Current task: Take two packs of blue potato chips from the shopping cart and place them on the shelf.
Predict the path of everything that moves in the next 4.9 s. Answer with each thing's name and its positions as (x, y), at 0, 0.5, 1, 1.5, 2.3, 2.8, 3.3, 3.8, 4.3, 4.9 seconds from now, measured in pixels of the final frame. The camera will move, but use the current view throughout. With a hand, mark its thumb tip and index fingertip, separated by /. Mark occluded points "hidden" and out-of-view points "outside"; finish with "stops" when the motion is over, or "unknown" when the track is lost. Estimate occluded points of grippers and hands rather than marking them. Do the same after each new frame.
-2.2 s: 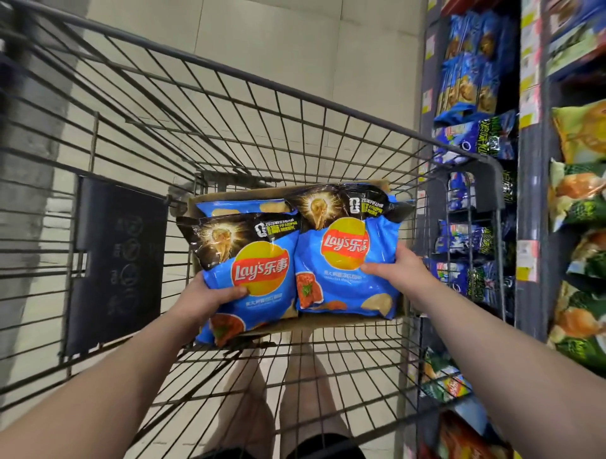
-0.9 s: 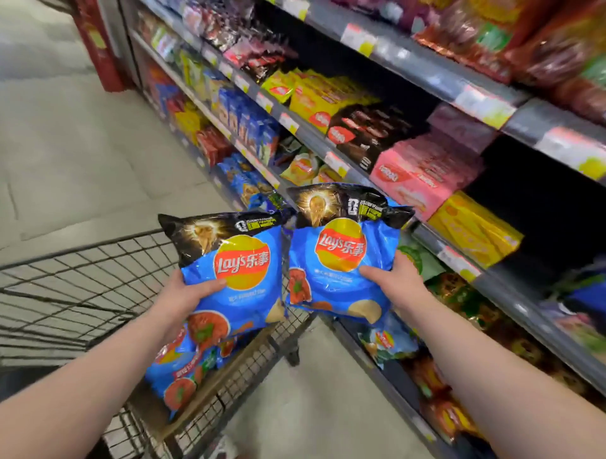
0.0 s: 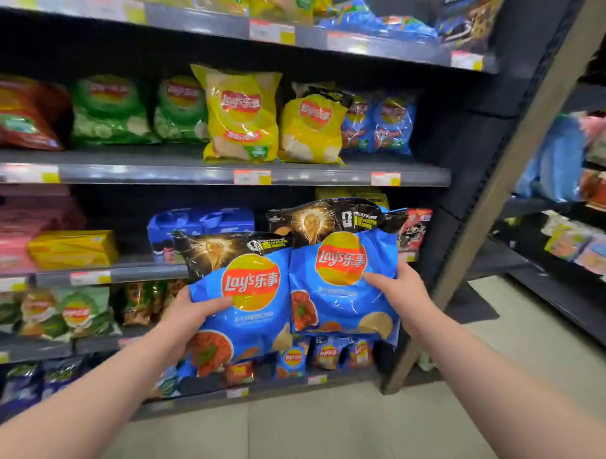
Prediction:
blue Lay's chip bag with black top: (241, 298) (330, 222) (355, 168) (379, 148) (383, 130) (370, 131) (375, 129) (385, 129) (365, 126) (359, 128)
blue Lay's chip bag with black top: (344, 270) (430, 201) (449, 151) (441, 131) (417, 128) (401, 126) (405, 124) (411, 121) stops
left hand: (235, 299)/(223, 288) (325, 218)/(316, 209) (350, 163)/(343, 156) (378, 139)/(370, 135) (387, 119)/(370, 118) (371, 122)/(362, 118) (378, 120)/(365, 117) (387, 118)/(361, 115) (362, 117)/(346, 114) (357, 119)/(341, 116)
right hand: (365, 274)/(371, 262) (449, 202)/(455, 195) (464, 150)/(468, 150) (453, 129)/(454, 128) (427, 119)/(431, 119) (412, 123)/(414, 118) (414, 110)/(419, 106) (398, 119)/(396, 112) (376, 118)/(380, 111) (370, 121)/(374, 112)

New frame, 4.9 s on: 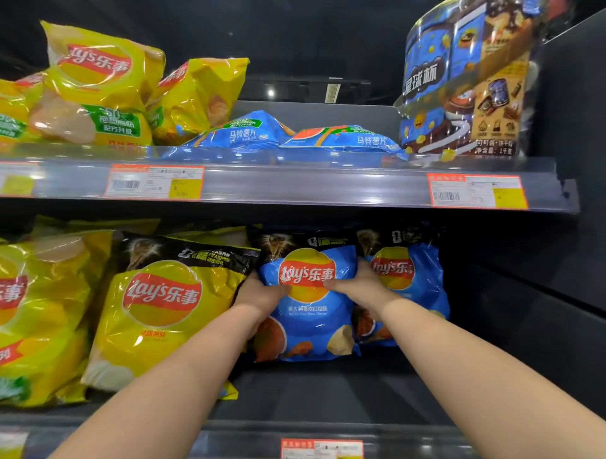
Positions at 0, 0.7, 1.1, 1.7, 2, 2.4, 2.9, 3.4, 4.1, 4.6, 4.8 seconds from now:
left hand: (291, 284)/(271, 273) (302, 335)/(282, 271) (205, 436)/(178, 331) unknown
right hand: (319, 284)/(336, 264) (343, 334)/(355, 280) (274, 406)/(288, 332) unknown

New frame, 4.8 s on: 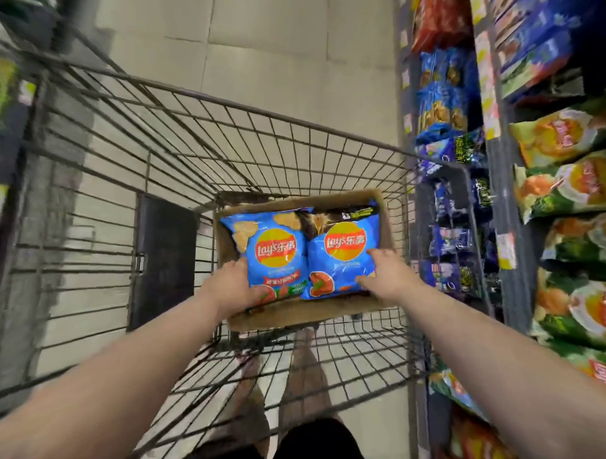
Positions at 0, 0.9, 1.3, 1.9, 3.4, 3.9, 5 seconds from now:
all-blue Lay's chip bag: (271, 256) (273, 251) (272, 254) (272, 254) (276, 239) (415, 289) hidden
blue Lay's chip bag with black top: (343, 251) (341, 249) (342, 252) (342, 254) (397, 257) (599, 402) hidden
left hand: (276, 291)/(255, 265) (277, 258)/(249, 256) (267, 269)/(246, 259) (271, 265)/(258, 257) (274, 254)/(266, 228) (392, 298)/(401, 264) unknown
right hand: (355, 276)/(369, 247) (350, 258)/(371, 244) (349, 261)/(367, 243) (344, 262)/(355, 247) (406, 263)/(415, 248) outside unknown

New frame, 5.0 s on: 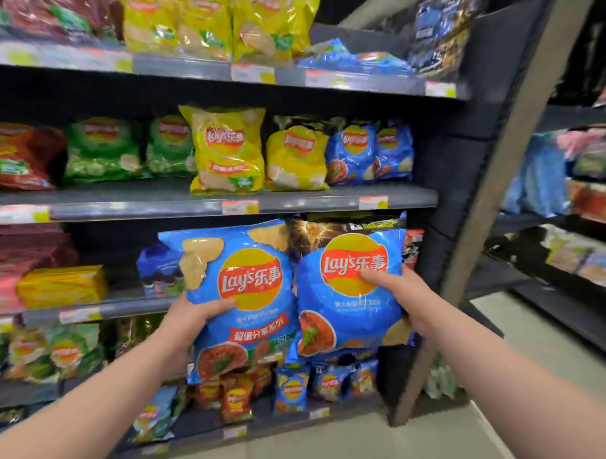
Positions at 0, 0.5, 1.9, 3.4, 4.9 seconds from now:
all-blue Lay's chip bag: (239, 295) (320, 214) (369, 151) (362, 152) (361, 152)
blue Lay's chip bag with black top: (350, 284) (416, 207) (414, 149) (408, 154) (408, 154)
yellow Lay's chip bag with black top: (297, 154) (297, 154) (297, 154) (297, 154) (309, 150)
left hand: (235, 302)/(231, 285) (316, 215)/(308, 203) (366, 146)/(353, 144) (356, 151)/(338, 145) (304, 151)/(274, 139)
right hand: (353, 272)/(358, 263) (425, 195)/(431, 193) (413, 138)/(413, 141) (370, 161)/(375, 145) (346, 142)/(341, 125)

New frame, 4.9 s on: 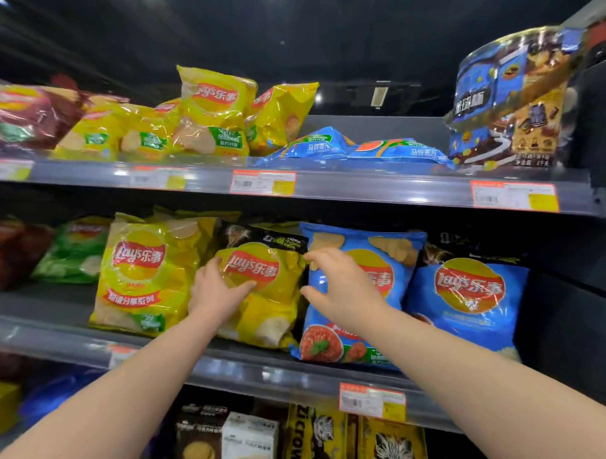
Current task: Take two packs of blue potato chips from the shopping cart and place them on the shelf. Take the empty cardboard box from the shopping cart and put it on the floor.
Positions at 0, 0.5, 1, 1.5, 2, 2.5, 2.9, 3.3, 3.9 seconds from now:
yellow Lay's chip bag with black top: (258, 282) (243, 282) (242, 281) (246, 280) (249, 283) stops
left hand: (255, 281)/(217, 258) (237, 312)/(218, 274) (243, 317)/(223, 271) (251, 327)/(226, 267) (251, 316)/(232, 269) (139, 371)/(124, 308) outside unknown
right hand: (301, 283)/(303, 250) (259, 292)/(296, 270) (275, 275)/(301, 247) (278, 264)/(297, 250) (268, 287)/(281, 261) (190, 369)/(205, 315) outside outside unknown

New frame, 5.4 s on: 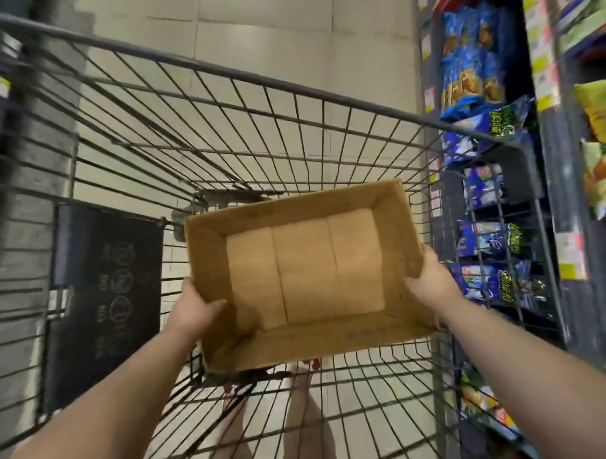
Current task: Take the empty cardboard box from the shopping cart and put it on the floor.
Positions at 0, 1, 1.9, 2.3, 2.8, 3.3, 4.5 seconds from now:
open brown cardboard box: (307, 273) (420, 299) hidden hidden hidden hidden outside
left hand: (225, 301)/(197, 281) (187, 264)/(184, 221) unknown
right hand: (405, 277)/(424, 242) outside unknown

